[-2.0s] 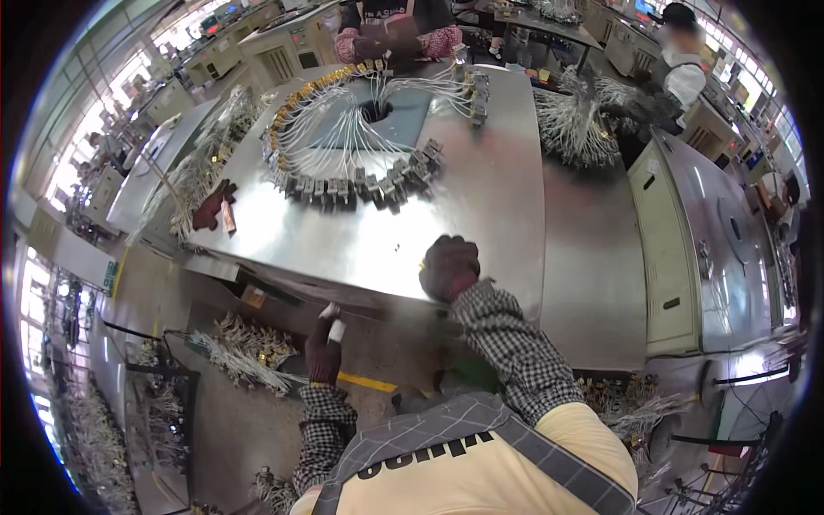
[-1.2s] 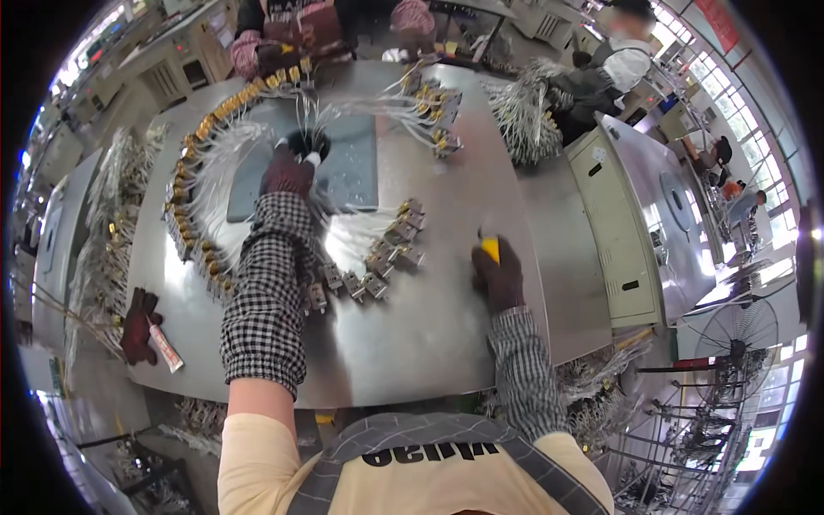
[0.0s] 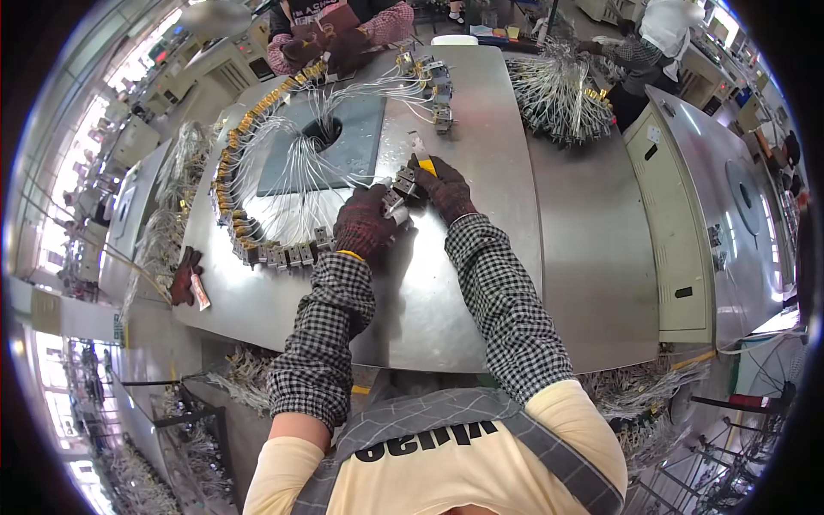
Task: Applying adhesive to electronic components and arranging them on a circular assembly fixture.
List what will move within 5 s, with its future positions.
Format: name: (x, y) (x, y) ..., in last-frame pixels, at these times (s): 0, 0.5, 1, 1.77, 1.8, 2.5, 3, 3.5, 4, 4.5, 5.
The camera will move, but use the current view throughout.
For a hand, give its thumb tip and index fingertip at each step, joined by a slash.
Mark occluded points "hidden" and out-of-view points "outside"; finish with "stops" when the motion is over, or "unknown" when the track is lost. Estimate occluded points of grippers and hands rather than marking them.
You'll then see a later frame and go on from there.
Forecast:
flat metal tool with yellow handle: (422, 157) (430, 169) (461, 208) (426, 218) (429, 224) (404, 243) (428, 239) (431, 239) (412, 237) (405, 257) (404, 257)
bunch of metal components with white wires: (354, 200) (363, 207) (348, 201) (348, 215) (349, 215) (346, 217) (336, 215) stops
left hand: (407, 217)/(383, 185) (416, 212)/(393, 187) (412, 190)/(411, 186) (418, 183)/(414, 183) (419, 182)/(414, 183) (419, 183)/(415, 177) (402, 186)/(383, 158) (397, 234)/(370, 209) (392, 197)/(393, 194) stops
right hand: (416, 171)/(415, 161) (417, 180)/(421, 174) (454, 228)/(463, 210) (435, 238)/(440, 223) (437, 238)/(442, 222) (414, 251)/(419, 237) (435, 257)/(436, 241) (440, 259)/(442, 243) (425, 254)/(427, 242) (416, 263)/(419, 254) (414, 273)/(413, 258)

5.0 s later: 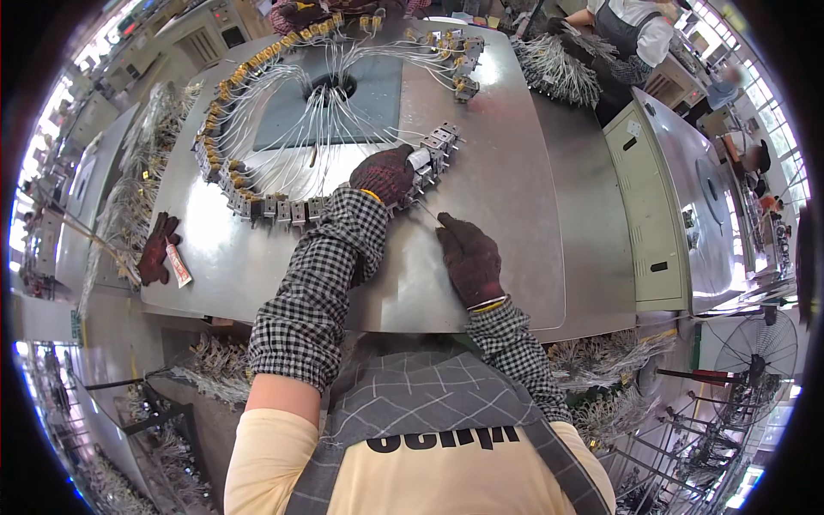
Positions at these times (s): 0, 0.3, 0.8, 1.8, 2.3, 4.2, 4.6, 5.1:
flat metal tool with yellow handle: (431, 219) (441, 218) (454, 218) (455, 196) (425, 213) (426, 229) (426, 210) (447, 201)
bunch of metal components with white wires: (341, 174) (339, 157) (330, 170) (342, 177) (342, 176) (356, 183) (373, 151) (380, 158)
left hand: (408, 163)/(405, 153) (386, 178)/(357, 150) (391, 187)/(376, 174) (422, 154)/(409, 158) (424, 151)/(409, 158) (360, 221)/(346, 185) (374, 182)/(355, 168) (389, 178)/(406, 156)
right hand: (441, 235)/(440, 220) (451, 236)/(453, 217) (461, 235)/(463, 218) (457, 212)/(461, 195) (442, 229)/(442, 214) (432, 245)/(435, 224) (424, 239)/(439, 217) (454, 219)/(458, 202)

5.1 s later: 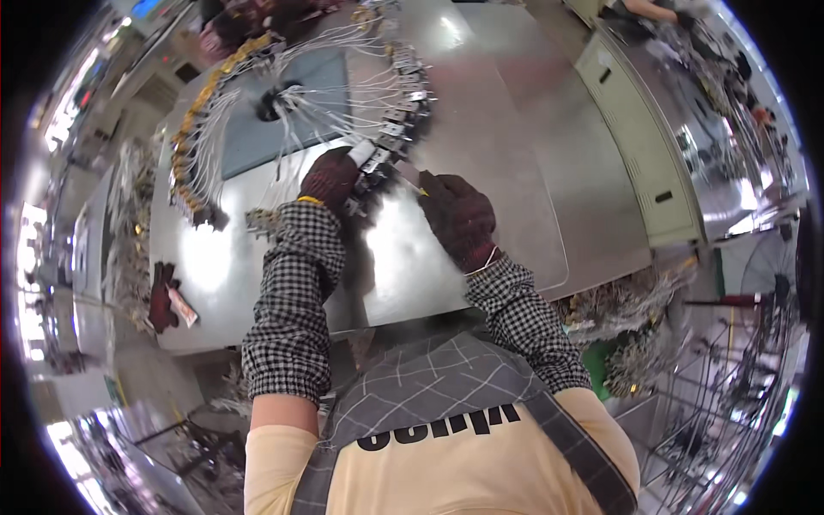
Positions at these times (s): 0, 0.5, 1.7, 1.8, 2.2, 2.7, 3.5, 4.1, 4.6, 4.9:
flat metal tool with yellow handle: (413, 180) (397, 197) (376, 229) (377, 230) (407, 218) (422, 196) (411, 195) (403, 198) (421, 193) (412, 187)
bunch of metal components with white wires: (341, 154) (314, 173) (307, 181) (306, 180) (309, 182) (298, 194) (301, 182) stops
left hand: (355, 171)/(367, 145) (372, 146)/(365, 161) (373, 142)/(366, 159) (373, 142)/(367, 158) (346, 147)/(332, 140) (376, 194)/(353, 165) (387, 147)/(378, 156) (384, 149)/(370, 156) (368, 189)/(354, 170) (387, 161)/(377, 162)
right hand: (425, 197)/(425, 179) (425, 200)/(420, 183) (412, 235)/(402, 221) (414, 232)/(404, 220) (426, 228)/(421, 208) (436, 209)/(437, 191) (438, 200)/(431, 177) (425, 206)/(422, 186) (439, 207)/(437, 187) (436, 199)/(433, 178)

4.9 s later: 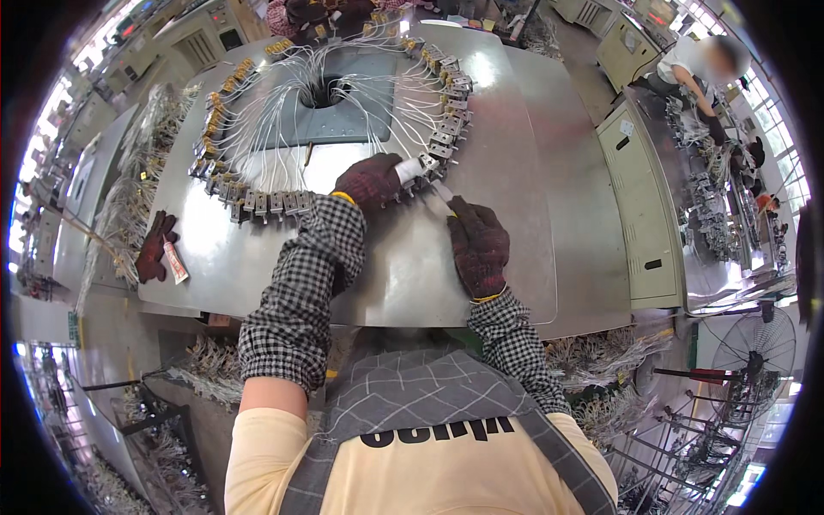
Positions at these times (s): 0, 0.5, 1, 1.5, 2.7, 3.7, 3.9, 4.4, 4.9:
flat metal tool with yellow handle: (442, 203) (454, 201) (427, 219) (400, 225) hidden (452, 258) stops
red and white adhesive tube: (174, 261) (174, 261) (174, 261) (174, 261) (174, 261) (488, 43) (455, 29) (461, 64) (493, 56)
bunch of metal components with white wires: (332, 170) (330, 172) (331, 173) (325, 174) (343, 146) (375, 190) (371, 193) (367, 208) (391, 204)
left hand: (417, 175)/(404, 173) (414, 161)/(403, 169) (416, 161)/(401, 167) (413, 160)/(400, 170) (427, 206)/(413, 174) (409, 219)/(396, 188) (396, 215)/(371, 179) (333, 215)/(316, 205) (273, 241)/(271, 230)
right hand: (454, 222)/(457, 201) (453, 222)/(460, 202) (435, 231)/(435, 212) (423, 236)/(423, 218) (222, 253)/(199, 252) (506, 32)/(485, 34) (477, 15)/(457, 23) (472, 40)/(453, 54) (502, 36)/(494, 38)

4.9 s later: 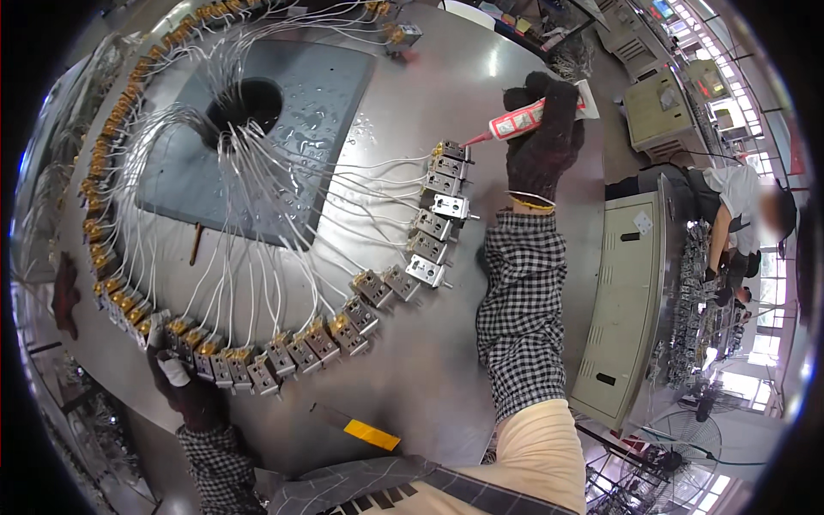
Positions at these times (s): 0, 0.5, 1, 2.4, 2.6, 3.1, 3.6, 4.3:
red and white adhesive tube: (530, 117) (509, 113) (504, 115) (502, 150) (493, 149) (512, 165) (494, 175) (483, 192)
right hand: (562, 87)/(543, 79) (538, 86)/(528, 75) (532, 85)/(521, 78) (543, 119)/(528, 107) (530, 117)/(512, 108) (559, 140)/(533, 120) (536, 145)/(514, 128) (525, 159)/(503, 143)

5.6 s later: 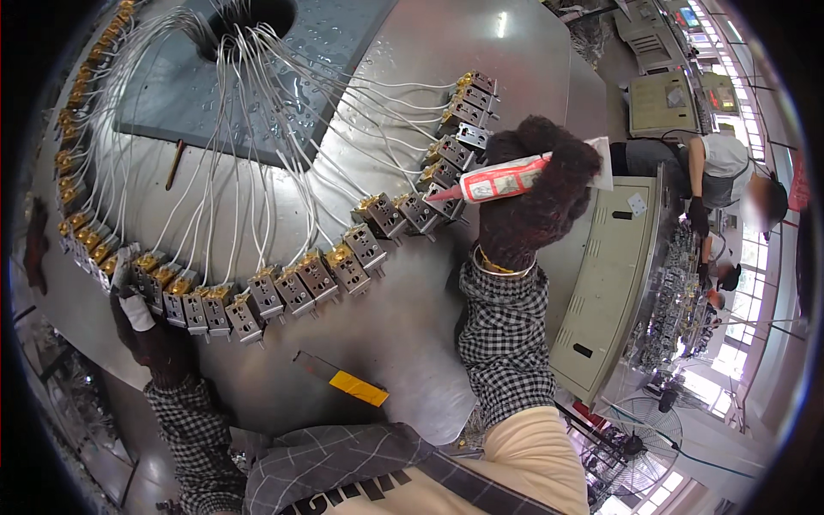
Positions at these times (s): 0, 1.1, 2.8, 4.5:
red and white adhesive tube: (515, 178) (475, 187) (514, 190) (504, 188)
bunch of metal components with white wires: (303, 245) (303, 245) (321, 251) (321, 253)
left hand: (119, 296)/(128, 256) (122, 292)/(128, 253) (265, 324)/(199, 247) (255, 321)/(201, 245)
right hand: (523, 141)/(524, 124) (520, 168)/(492, 135) (557, 163)/(543, 140) (538, 169)/(554, 146)

